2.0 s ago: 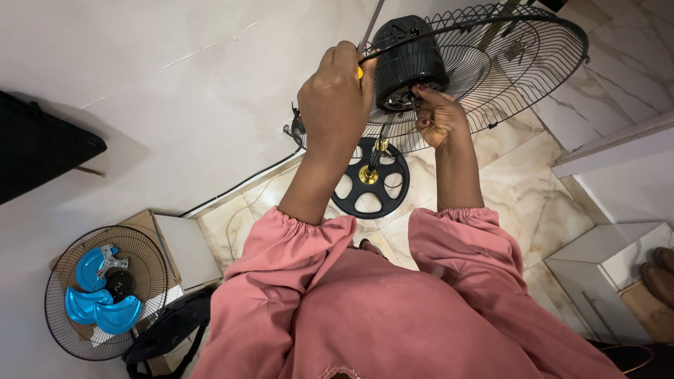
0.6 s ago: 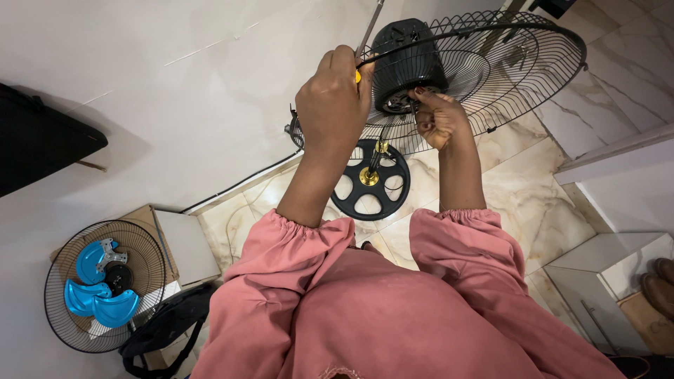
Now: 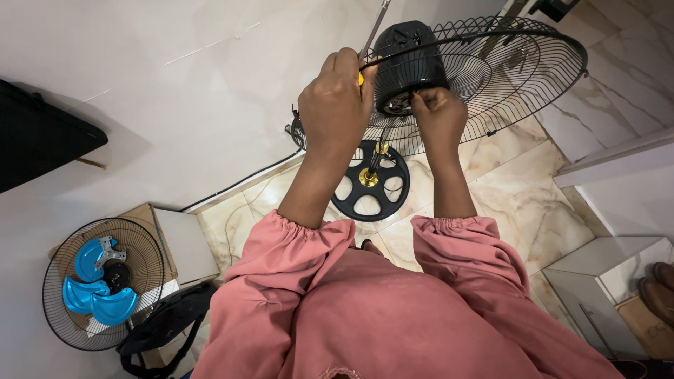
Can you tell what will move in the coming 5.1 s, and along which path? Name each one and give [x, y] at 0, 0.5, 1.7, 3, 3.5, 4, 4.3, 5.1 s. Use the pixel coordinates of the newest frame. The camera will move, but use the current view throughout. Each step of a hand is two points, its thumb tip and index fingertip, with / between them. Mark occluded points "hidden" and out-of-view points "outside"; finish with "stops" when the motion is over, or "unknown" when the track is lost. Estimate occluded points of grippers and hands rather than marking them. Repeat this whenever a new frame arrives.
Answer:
yellow and black screwdriver: [361, 67] [362, 65] [343, 86] [379, 202] [298, 264] outside outside outside
black wire rear fan grille: [442, 84] [443, 79] [437, 92] [421, 116] stops
left hand: [371, 63]/[352, 70] [373, 61]/[352, 67] [361, 83]/[340, 78] [389, 205]/[380, 198] [301, 275]/[294, 267] outside outside outside
right hand: [416, 97]/[421, 100] [442, 111]/[432, 114] [434, 113]/[429, 116] [387, 173]/[371, 169] [305, 259]/[282, 252] [211, 378]/outside outside outside

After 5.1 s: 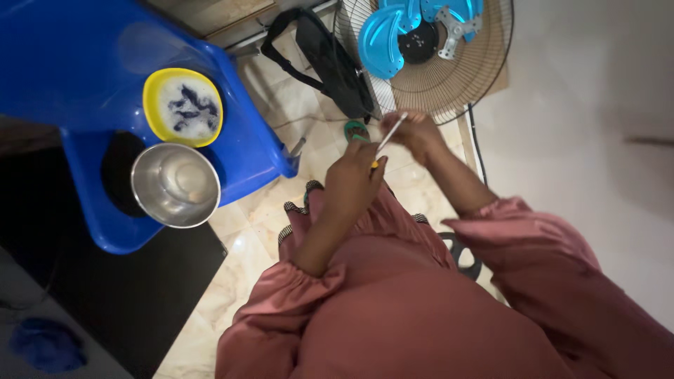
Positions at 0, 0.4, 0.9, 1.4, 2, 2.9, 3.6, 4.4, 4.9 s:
yellow and black screwdriver: [379, 151] [387, 115] [381, 112] [380, 124] [380, 127] [569, 294] outside outside outside
left hand: [385, 159]/[378, 146] [393, 127]/[384, 108] [387, 124]/[379, 109] [385, 132]/[377, 117] [385, 145]/[376, 120] [557, 306]/[560, 283] outside outside outside
right hand: [390, 123]/[388, 119] [425, 50]/[425, 48] [433, 23]/[434, 20] [431, 30]/[438, 23] [421, 75]/[423, 84] [605, 281]/[577, 269] outside outside outside

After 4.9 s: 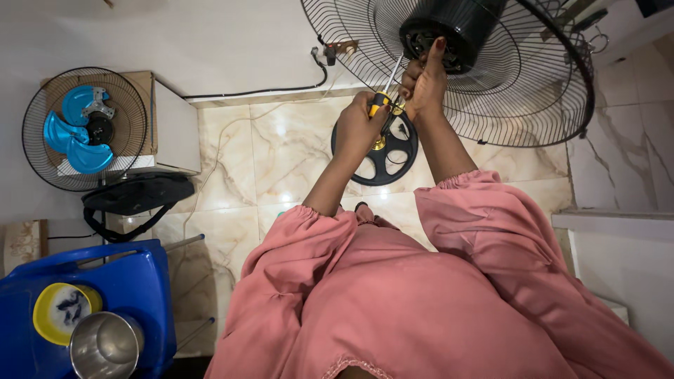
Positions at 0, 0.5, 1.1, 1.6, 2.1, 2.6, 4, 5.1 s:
yellow and black screwdriver: [382, 99] [388, 117] [401, 130] [404, 128] [404, 125] [405, 125] [413, 121] [398, 126]
black wire rear fan grille: [448, 53] [437, 58] [419, 63] stops
left hand: [387, 107]/[376, 100] [392, 131]/[383, 124] [404, 146]/[391, 135] [405, 143]/[397, 132] [405, 139]/[394, 125] [406, 140]/[395, 126] [409, 119]/[412, 132] [413, 138]/[405, 135]
right hand: [445, 42]/[424, 61] [431, 62]/[414, 67] [452, 126]/[455, 126] [432, 110]/[417, 94] [428, 97]/[418, 80] [429, 97]/[418, 80] [434, 91]/[422, 78] [441, 78]/[426, 79]

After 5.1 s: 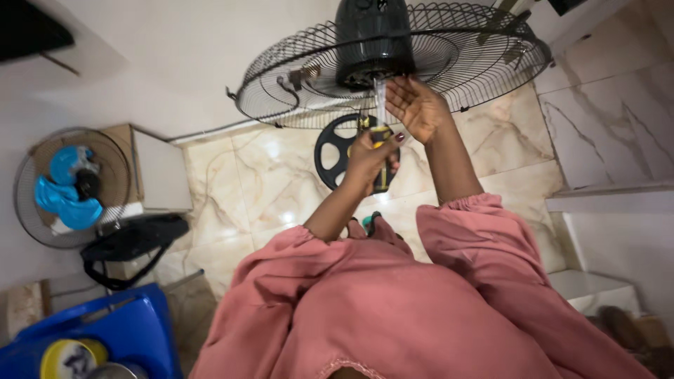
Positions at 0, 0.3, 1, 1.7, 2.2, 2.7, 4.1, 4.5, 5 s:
yellow and black screwdriver: [381, 131] [354, 121] [359, 120] [362, 119] [363, 119] [364, 120] [367, 120] [371, 120] [349, 141]
left hand: [397, 140]/[389, 138] [376, 114]/[376, 119] [378, 110]/[379, 115] [381, 110]/[382, 115] [382, 111]/[383, 116] [383, 113]/[384, 117] [386, 112]/[387, 114] [390, 110]/[390, 114] [369, 127]/[362, 133]
right hand: [412, 78]/[399, 81] [402, 86]/[395, 86] [404, 91]/[400, 92] [412, 89]/[402, 92] [411, 88]/[404, 89] [408, 90]/[403, 91] [407, 92]/[403, 96] [408, 98]/[393, 102] [410, 82]/[394, 95]

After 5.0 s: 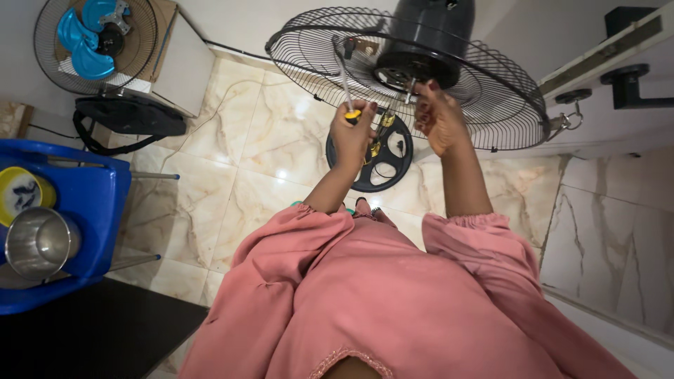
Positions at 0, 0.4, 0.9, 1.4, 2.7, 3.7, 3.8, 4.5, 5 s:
yellow and black screwdriver: [351, 108] [280, 100] [286, 82] [378, 103] [385, 91] [391, 93] [389, 92] [294, 78] [293, 80]
black wire rear fan grille: [409, 79] [404, 77] [411, 73] [426, 76] [420, 61] [410, 59] [409, 57] [447, 57] [471, 64]
left hand: [374, 105]/[367, 108] [310, 80]/[273, 73] [301, 73]/[278, 75] [377, 111]/[375, 105] [387, 86]/[388, 84] [416, 87]/[414, 85] [414, 82]/[413, 81] [313, 55]/[274, 47] [303, 52]/[299, 77]
right hand: [432, 81]/[414, 89] [472, 105]/[467, 103] [559, 50]/[505, 52] [515, 11]/[464, 8] outside [515, 2]/[454, 2] [512, 11]/[454, 7] outside [458, 78]/[451, 110]

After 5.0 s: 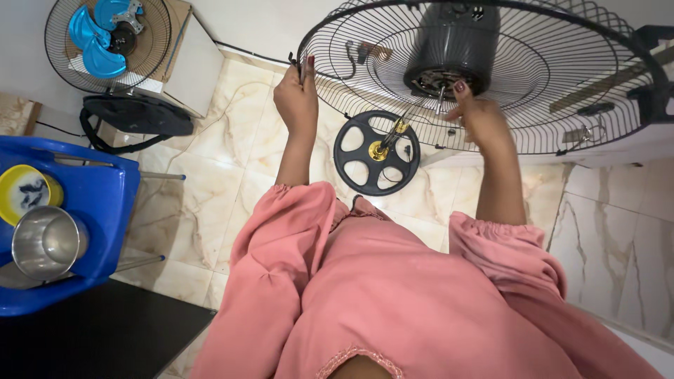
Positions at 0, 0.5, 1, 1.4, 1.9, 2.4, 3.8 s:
yellow and black screwdriver: [300, 84] [306, 96] [329, 125] [355, 159] [406, 156] [414, 120] [408, 120]
black wire rear fan grille: [474, 72] [477, 59] [480, 48] [477, 50] [474, 57] [471, 65] [472, 70]
left hand: [310, 58]/[306, 82] [316, 74]/[314, 83] [338, 105]/[333, 123] [364, 128]/[368, 145] [406, 135]/[409, 142] [421, 137]/[401, 122] [404, 127]/[404, 129]
right hand: [460, 86]/[453, 118] [487, 69]/[449, 97] [472, 56]/[455, 89] [467, 54]/[451, 86] [466, 60]/[446, 92] [466, 64]/[445, 93] [466, 69]/[445, 96]

